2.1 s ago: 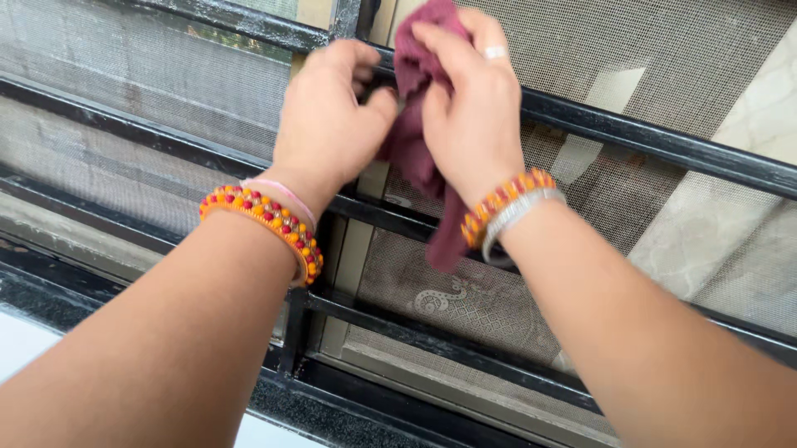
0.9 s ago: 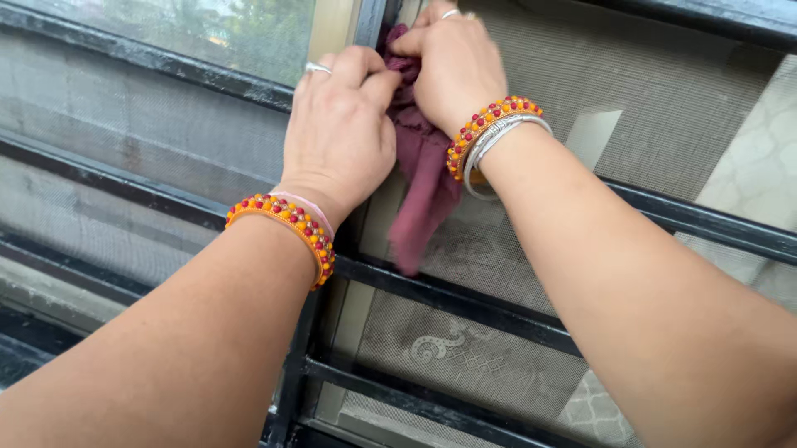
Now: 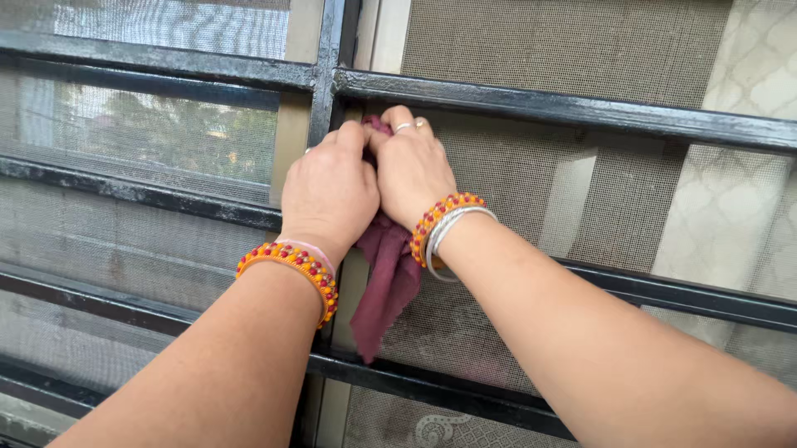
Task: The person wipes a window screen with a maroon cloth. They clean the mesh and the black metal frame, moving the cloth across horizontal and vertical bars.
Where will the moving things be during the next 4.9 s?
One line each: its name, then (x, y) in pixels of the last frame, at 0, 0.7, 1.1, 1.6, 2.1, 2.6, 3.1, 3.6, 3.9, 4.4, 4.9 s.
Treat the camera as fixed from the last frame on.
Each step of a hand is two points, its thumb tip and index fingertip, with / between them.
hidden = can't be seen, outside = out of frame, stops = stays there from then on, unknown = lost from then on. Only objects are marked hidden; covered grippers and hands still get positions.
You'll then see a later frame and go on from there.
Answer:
maroon cloth: (389, 255) (380, 230) (365, 240) (333, 250) (286, 262) (263, 219) (282, 289) (257, 278) (240, 294) (265, 272) (278, 305)
left hand: (360, 162)/(356, 150) (334, 185)/(292, 131) (314, 183)/(284, 148) (296, 190)/(274, 152) (230, 194)/(228, 153) (250, 208)/(230, 157) (266, 304)/(253, 267) (234, 254)/(229, 243) (212, 209)/(218, 191) (238, 189)/(244, 154) (260, 215)/(265, 169)
right hand: (372, 154)/(363, 142) (389, 174)/(359, 154) (370, 173)/(353, 158) (319, 179)/(319, 159) (264, 195)/(290, 206) (299, 240)/(274, 204) (302, 280)/(300, 250) (292, 238)/(269, 217) (244, 225)/(240, 171) (254, 173)/(250, 125) (273, 194)/(271, 148)

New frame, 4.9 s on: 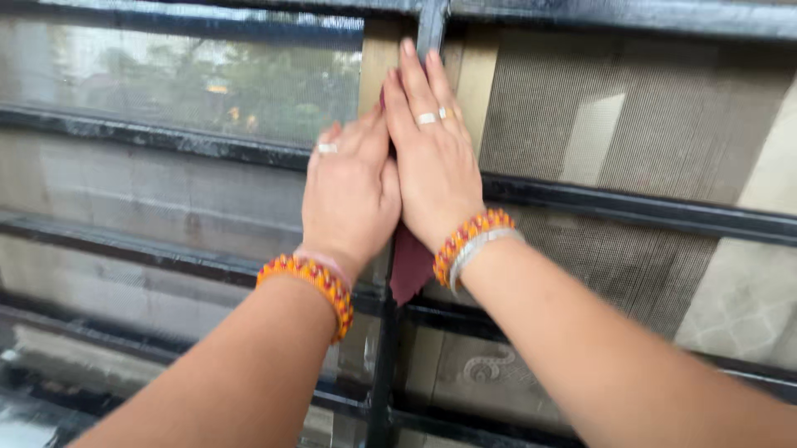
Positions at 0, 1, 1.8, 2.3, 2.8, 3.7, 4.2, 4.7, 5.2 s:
maroon cloth: (407, 255) (477, 219) (474, 237) (478, 238) (470, 258) (419, 194) (430, 198) (404, 210) (427, 280)
left hand: (385, 160)/(387, 105) (471, 120)/(479, 57) (455, 177)/(447, 106) (457, 178)/(451, 104) (439, 190)/(428, 129) (386, 171)/(380, 133) (373, 166)/(367, 134) (358, 163)/(345, 104) (371, 148)/(360, 98)
right hand: (395, 134)/(390, 78) (483, 96)/(491, 26) (485, 163)/(468, 115) (490, 162)/(475, 111) (470, 179)/(457, 134) (443, 200)/(439, 146) (442, 202)/(441, 149) (403, 166)/(398, 127) (380, 144)/(387, 116)

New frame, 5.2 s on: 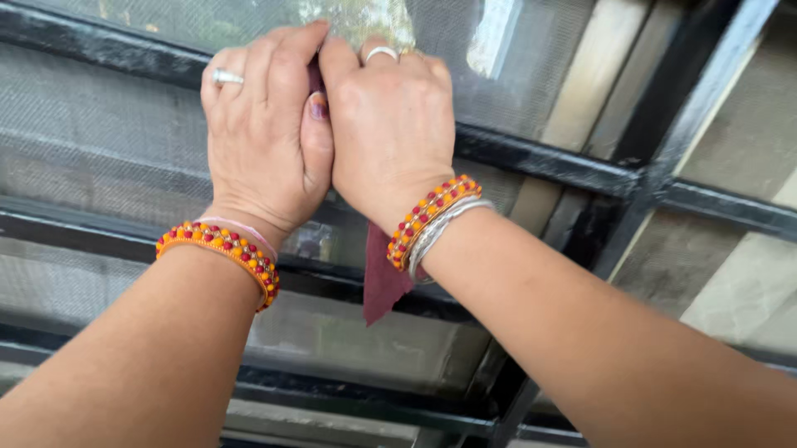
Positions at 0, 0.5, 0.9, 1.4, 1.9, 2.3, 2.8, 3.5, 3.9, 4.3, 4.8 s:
maroon cloth: (380, 255) (449, 165) (501, 231) (517, 190) (501, 193) (496, 225) (478, 205) (405, 170) (368, 174) (432, 229) (371, 199)
left hand: (321, 98)/(308, 31) (379, 123)/(374, 69) (477, 133)/(484, 105) (493, 109)/(492, 71) (483, 100)/(500, 44) (446, 206)/(478, 143) (447, 229)/(455, 187) (333, 226)/(309, 175) (333, 247)/(312, 183) (313, 239)/(297, 180) (353, 248)/(326, 179)
right hand: (329, 95)/(339, 60) (458, 172)/(456, 104) (516, 157)/(518, 105) (531, 87)/(514, 66) (526, 109)/(511, 92) (522, 246)/(516, 213) (493, 262)/(476, 218) (407, 225)/(391, 195) (365, 214)/(341, 197) (444, 233)/(437, 182) (392, 223)/(376, 201)

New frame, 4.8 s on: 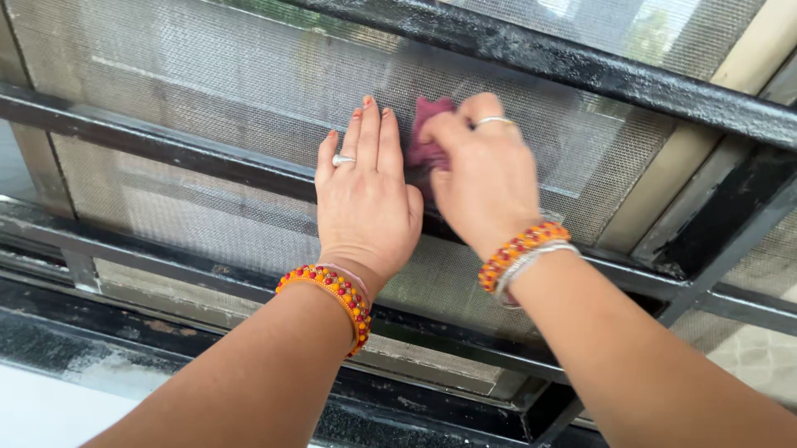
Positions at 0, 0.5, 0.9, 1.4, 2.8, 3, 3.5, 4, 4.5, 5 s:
maroon cloth: (427, 137) (463, 141) (388, 118) (350, 103) (181, 113) (198, 112) (186, 122) (430, 200) (594, 254) (743, 287)
left hand: (405, 186)/(382, 113) (418, 188)/(401, 116) (364, 186)/(341, 113) (277, 159)/(233, 98) (174, 163)/(139, 97) (134, 153)/(98, 95) (152, 140)/(134, 93) (313, 161)/(320, 134) (522, 249)/(509, 197) (677, 294)/(651, 240)
right hand: (446, 164)/(433, 140) (455, 166)/(462, 121) (400, 161)/(379, 119) (366, 142)/(347, 93) (209, 145)/(171, 85) (213, 132)/(190, 72) (207, 136)/(187, 84) (317, 196)/(326, 161) (483, 260)/(504, 205) (591, 290)/(629, 229)

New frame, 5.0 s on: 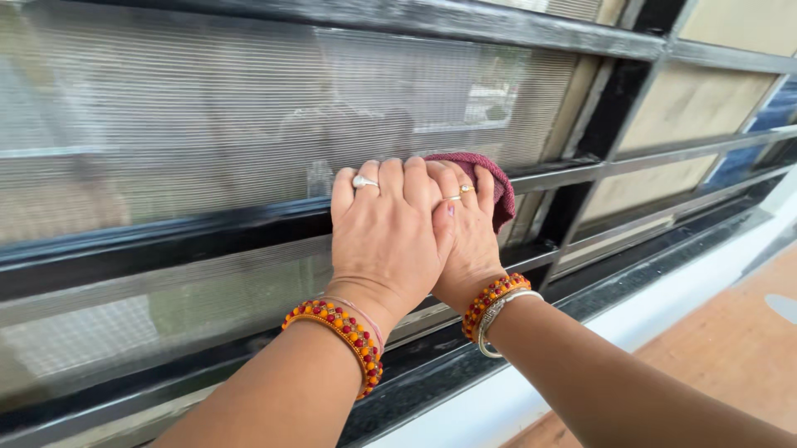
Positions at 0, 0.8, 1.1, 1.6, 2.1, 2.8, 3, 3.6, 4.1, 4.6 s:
maroon cloth: (492, 187) (531, 186) (579, 186) (547, 188) (557, 111) (569, 108) (558, 151) (556, 186) (548, 177) (519, 260)
left hand: (452, 209)/(421, 172) (502, 223)/(489, 174) (500, 193)/(476, 181) (507, 189)/(486, 179) (509, 188)/(487, 179) (523, 196)/(497, 184) (525, 195)/(496, 184) (530, 189)/(499, 179) (526, 191)/(499, 181) (505, 187)/(506, 169)
right hand: (399, 231)/(408, 168) (550, 208)/(552, 169) (593, 183)/(601, 147) (545, 189)/(556, 166) (577, 146)/(568, 101) (582, 141)/(589, 89) (566, 165)/(574, 121) (556, 181)/(566, 158) (543, 197)/(562, 158) (535, 235)/(538, 234)

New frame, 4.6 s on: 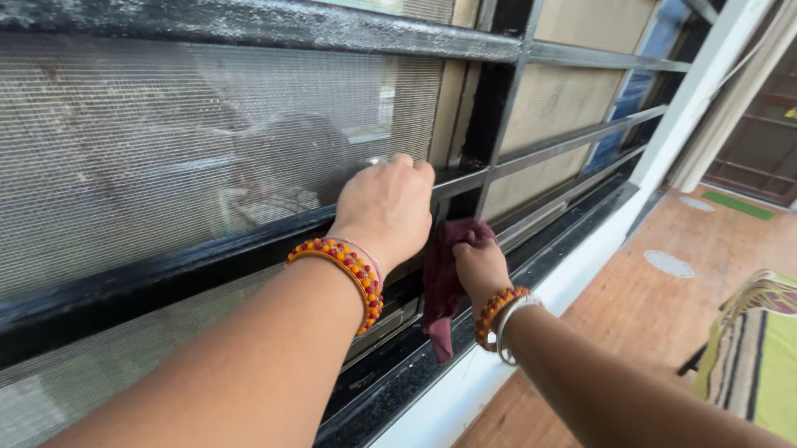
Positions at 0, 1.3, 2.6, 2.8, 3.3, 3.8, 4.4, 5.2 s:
maroon cloth: (446, 268) (448, 196) (456, 155) (440, 161) (392, 164) (308, 231) (258, 228) (186, 291)
left hand: (418, 202)/(418, 182) (409, 204)/(386, 187) (376, 208)/(361, 182) (362, 207)/(349, 183) (301, 192)/(290, 185) (238, 221)/(230, 208) (19, 253)/(6, 256) (86, 172)/(88, 192)
right hand: (457, 241)/(461, 240) (433, 146)/(451, 140) (412, 164)/(412, 170) (395, 175)/(396, 183) (351, 177)/(355, 186) (277, 211)/(287, 201) (246, 193)/(271, 199) (149, 210)/(192, 211)

